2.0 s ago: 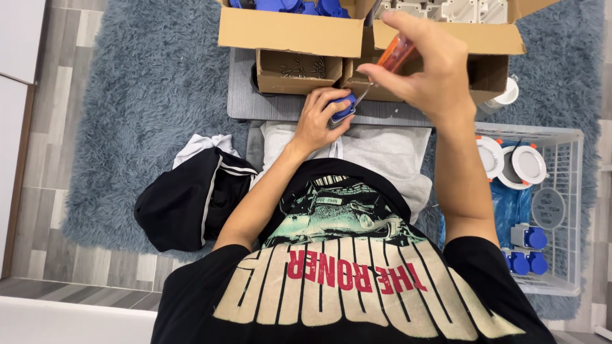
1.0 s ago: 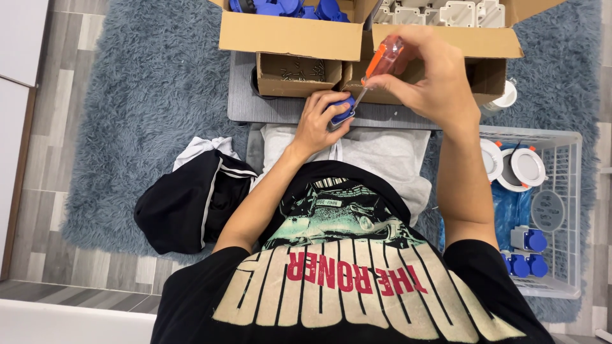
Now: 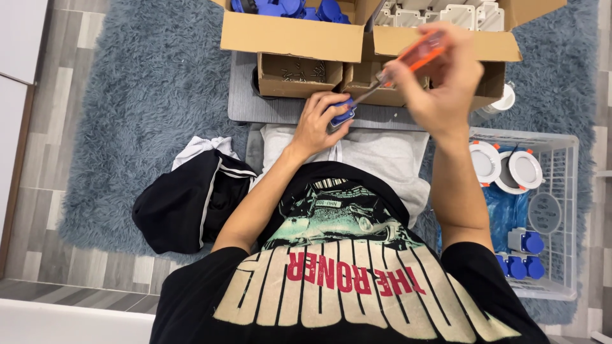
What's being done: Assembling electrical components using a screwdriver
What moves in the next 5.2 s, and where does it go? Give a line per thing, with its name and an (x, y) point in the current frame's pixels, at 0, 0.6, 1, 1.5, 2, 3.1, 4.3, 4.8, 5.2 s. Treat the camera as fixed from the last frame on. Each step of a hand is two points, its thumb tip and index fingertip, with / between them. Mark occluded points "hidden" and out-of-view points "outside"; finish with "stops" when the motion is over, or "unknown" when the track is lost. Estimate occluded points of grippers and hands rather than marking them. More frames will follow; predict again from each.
orange-handled screwdriver: (397, 69) (369, 62) (362, 66) (359, 70) (369, 68) (423, 64) (432, 71) (446, 67) (419, 55)
small metal screw: hidden hidden hidden hidden hidden (320, 61) (326, 78) (365, 107) (359, 100)
left hand: (351, 121)/(348, 109) (350, 128)/(345, 103) (350, 129)/(341, 103) (354, 129)/(338, 106) (355, 112)/(334, 88) (315, 69)/(318, 63) (326, 85)/(321, 77) (349, 116)/(344, 86) (356, 129)/(351, 97)
right hand: (391, 63)/(420, 29) (370, 67)/(395, 43) (363, 69)/(383, 48) (357, 73)/(376, 51) (373, 69)/(398, 50) (453, 62)/(489, 54) (460, 68)/(505, 48) (468, 51)/(523, 25) (437, 37)/(471, 12)

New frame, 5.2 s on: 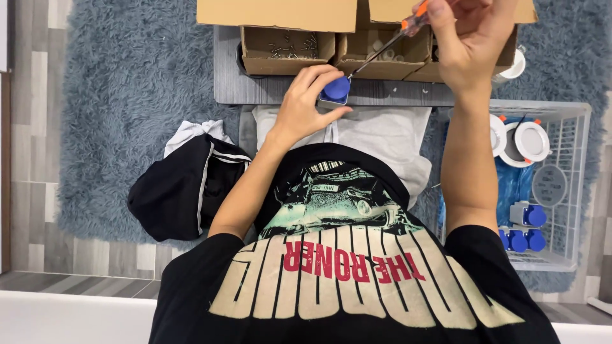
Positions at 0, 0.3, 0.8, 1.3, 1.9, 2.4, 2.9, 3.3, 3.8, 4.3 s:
orange-handled screwdriver: (413, 23) (391, 23) (387, 18) (377, 26) (376, 29) (377, 29) (374, 38) (374, 37) (374, 35) (373, 40)
small metal screw: (349, 77) (348, 80) (349, 85) (345, 89) (345, 92) hidden hidden hidden hidden hidden
left hand: (349, 109)/(342, 74) (349, 107)/(341, 73) (353, 112)/(344, 77) (352, 117)/(345, 86) stops
right hand: (434, 1)/outside (402, 21)/outside (359, 6)/outside (375, 49)/outside (392, 38)/outside (348, 21)/outside (378, 63)/outside (350, 25)/outside (362, 42)/outside (382, 56)/outside

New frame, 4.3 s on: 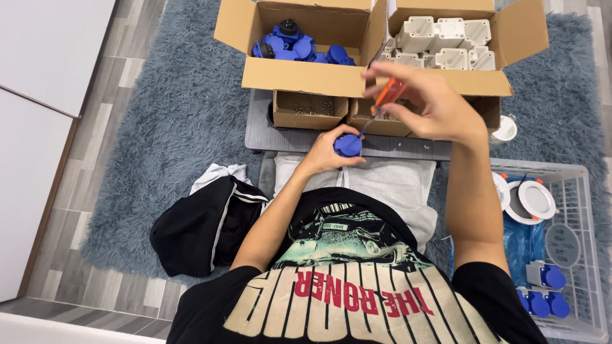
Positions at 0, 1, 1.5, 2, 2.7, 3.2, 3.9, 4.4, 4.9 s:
orange-handled screwdriver: (382, 99) (382, 95) (381, 105) (385, 99) (385, 103) (404, 90) (364, 99) (364, 101) (379, 102)
left hand: (361, 163)/(357, 138) (362, 163)/(357, 137) (364, 164)/(360, 135) (363, 164)/(359, 136) (364, 164)/(359, 135) (364, 163)/(359, 140) (363, 159)/(353, 134) (362, 156)/(349, 135) (357, 147)/(342, 129)
right hand: (389, 111)/(374, 66) (367, 97)/(375, 60) (385, 108)/(372, 73) (366, 90)/(384, 62) (365, 95)/(385, 68) (410, 82)/(445, 47) (362, 102)/(379, 86) (362, 104)/(377, 89) (386, 101)/(409, 84)

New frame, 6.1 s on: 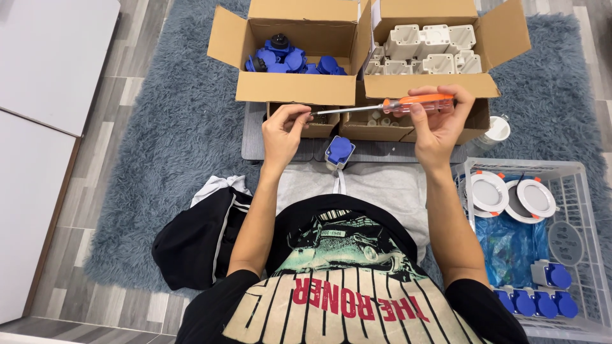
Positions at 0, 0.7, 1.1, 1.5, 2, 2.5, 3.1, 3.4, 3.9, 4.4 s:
orange-handled screwdriver: (390, 106) (395, 107) (397, 110) (397, 112) (399, 114) (406, 108) (386, 104) (373, 105) (363, 106) (358, 108)
small metal screw: (310, 114) (312, 114) (314, 121) (312, 123) (322, 131) (332, 136) (344, 142) (340, 143) stops
left hand: (307, 113)/(310, 110) (313, 115)/(314, 112) (318, 121)/(314, 117) (314, 122)/(311, 123) (320, 130)/(320, 130) (340, 160)/(333, 141) (346, 172)/(340, 142) stops
right hand: (412, 102)/(440, 88) (421, 102)/(449, 88) (426, 104)/(455, 91) (421, 108)/(453, 91) (417, 113)/(452, 91) (429, 96)/(468, 62) (398, 91)/(417, 61) (384, 101)/(388, 61) (349, 102)/(361, 66) (361, 121)/(354, 77)

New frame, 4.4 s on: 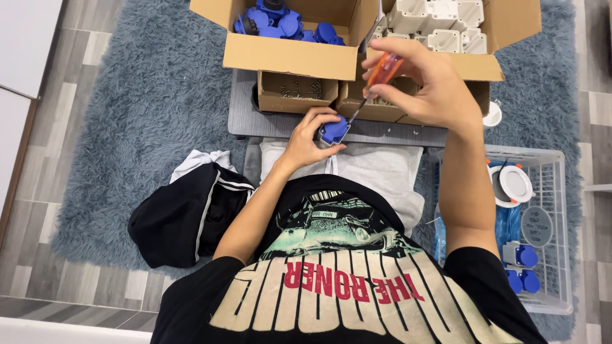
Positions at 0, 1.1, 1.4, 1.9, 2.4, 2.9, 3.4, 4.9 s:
right hand: (374, 96)/(375, 45) (368, 80)/(380, 37) (356, 79)/(376, 32) (375, 84)/(378, 36) (391, 88)/(371, 41) (362, 71)/(374, 36) (390, 98)/(377, 43) (388, 101)/(375, 43)

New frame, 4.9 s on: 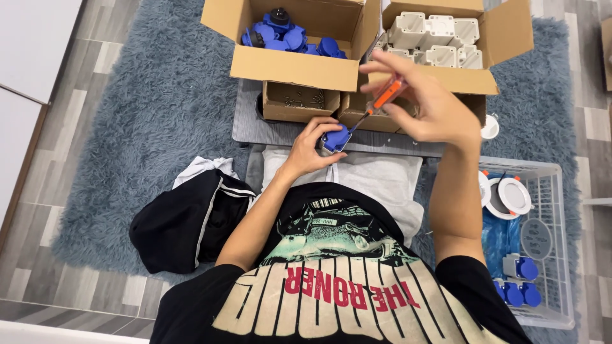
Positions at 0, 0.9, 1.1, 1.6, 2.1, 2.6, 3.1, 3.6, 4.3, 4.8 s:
right hand: (387, 112)/(375, 57) (383, 110)/(374, 59) (369, 95)/(376, 60) (385, 109)/(370, 60) (365, 86)/(382, 54) (375, 107)/(377, 60) (373, 98)/(373, 58) (363, 82)/(390, 68) (362, 92)/(389, 69) (379, 91)/(413, 73)

